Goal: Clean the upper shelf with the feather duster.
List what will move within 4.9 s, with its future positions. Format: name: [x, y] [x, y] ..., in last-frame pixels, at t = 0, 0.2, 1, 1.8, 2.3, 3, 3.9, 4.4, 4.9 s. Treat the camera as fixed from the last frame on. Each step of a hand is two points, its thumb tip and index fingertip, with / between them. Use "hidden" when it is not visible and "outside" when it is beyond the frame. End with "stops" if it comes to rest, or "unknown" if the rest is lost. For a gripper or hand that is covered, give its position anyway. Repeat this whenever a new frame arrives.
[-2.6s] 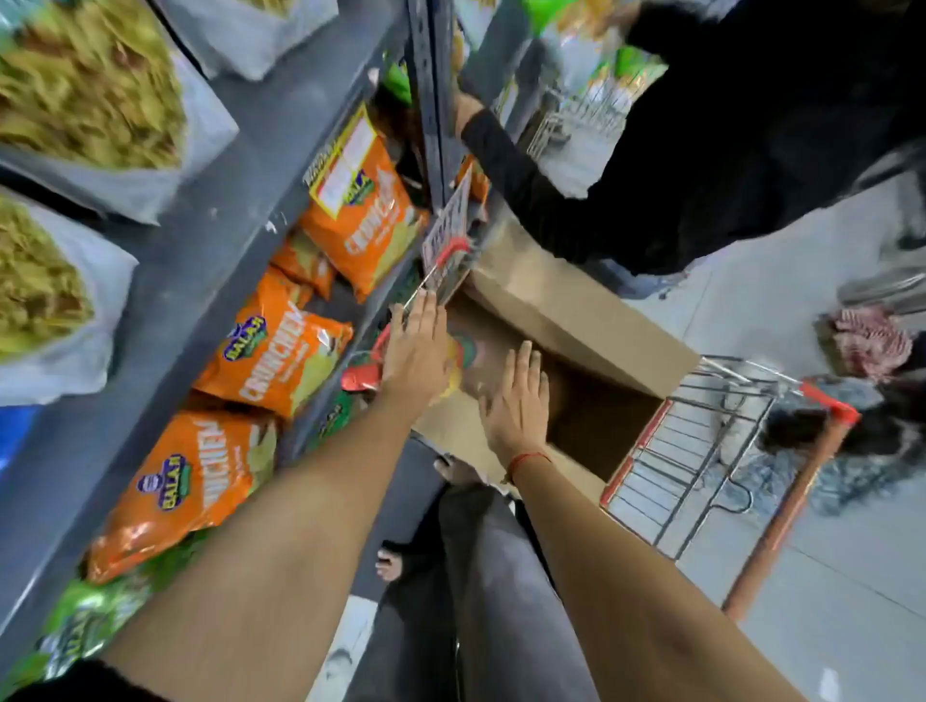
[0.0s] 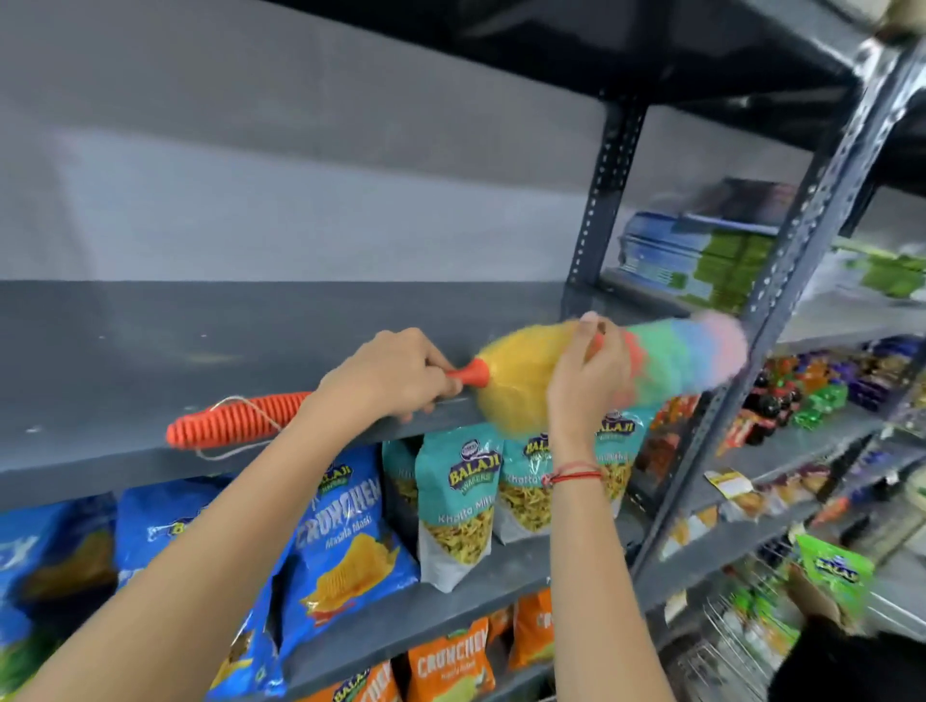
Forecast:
rainbow feather duster with red handle: [480, 373] [432, 340] [465, 323] [379, 331] [408, 364] [342, 384] [333, 412] outside outside
left hand: [457, 382]/[461, 394] [419, 343]/[397, 353] [436, 326]/[431, 320] [363, 331]/[338, 319] [391, 370]/[367, 368] [326, 389]/[308, 402] [309, 429]/[299, 467] outside outside
right hand: [600, 328]/[602, 327] [585, 327]/[589, 325] [607, 351]/[593, 353] [558, 351]/[546, 361] [559, 348]/[544, 365] [509, 357]/[494, 374] [465, 347]/[449, 350] [223, 398]/[241, 418] [97, 397]/[104, 413]

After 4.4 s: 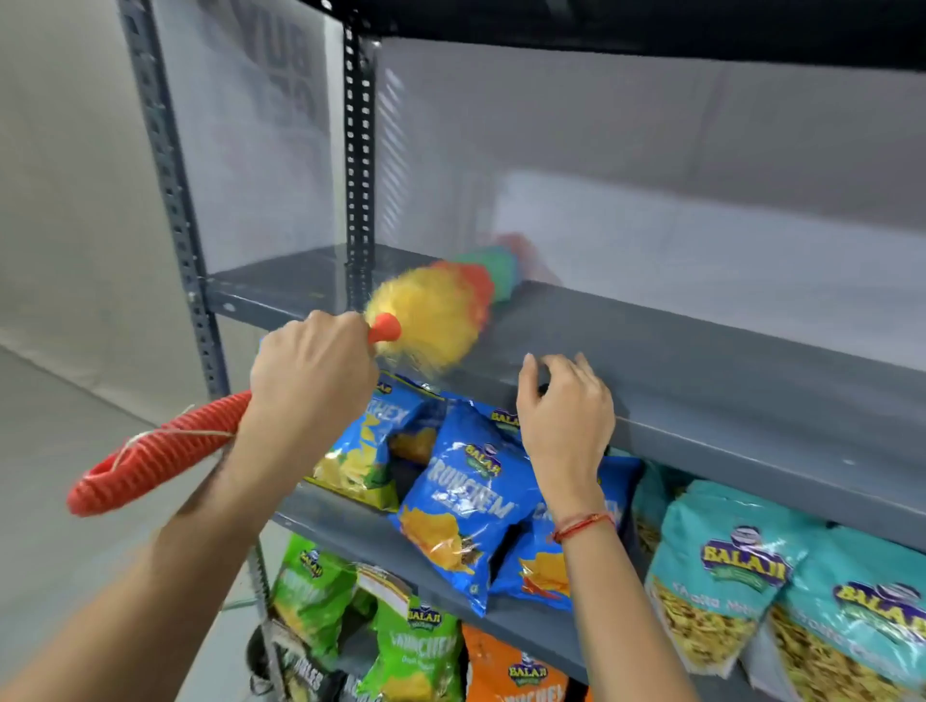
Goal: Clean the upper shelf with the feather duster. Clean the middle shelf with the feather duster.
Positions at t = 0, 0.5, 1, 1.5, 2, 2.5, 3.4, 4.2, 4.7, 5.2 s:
rainbow feather duster with red handle: [389, 327] [312, 364] [213, 316] [179, 299] [223, 290] [235, 278] [195, 345] [212, 305] [229, 300] [240, 321]
left hand: [373, 333]/[368, 324] [276, 376]/[288, 391] [175, 329]/[185, 347] [153, 309]/[145, 317] [197, 313]/[206, 311] [212, 302]/[215, 304] [158, 357]/[167, 359] [187, 317]/[180, 323] [203, 314]/[197, 322] [216, 330]/[214, 332]
right hand: [534, 361]/[538, 382] [472, 330]/[470, 343] [361, 301]/[363, 323] [335, 315]/[357, 336] [325, 332]/[360, 323] [330, 336]/[361, 319] stops

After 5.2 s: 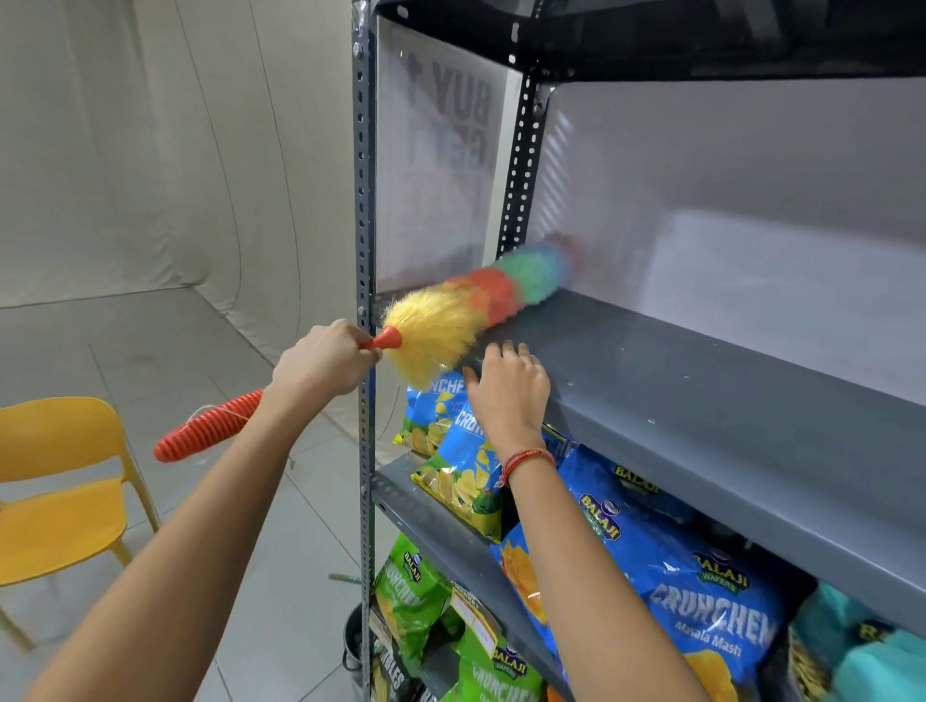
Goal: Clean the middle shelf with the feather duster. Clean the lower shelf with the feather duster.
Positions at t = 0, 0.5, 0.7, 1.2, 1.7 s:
rainbow feather duster with red handle: [394, 337] [485, 374] [583, 410] outside outside
left hand: [374, 343]/[372, 344] [471, 382]/[473, 384] [561, 418]/[548, 429] outside outside
right hand: [467, 365]/[495, 350] [535, 345]/[542, 347] [600, 358]/[608, 357] outside outside

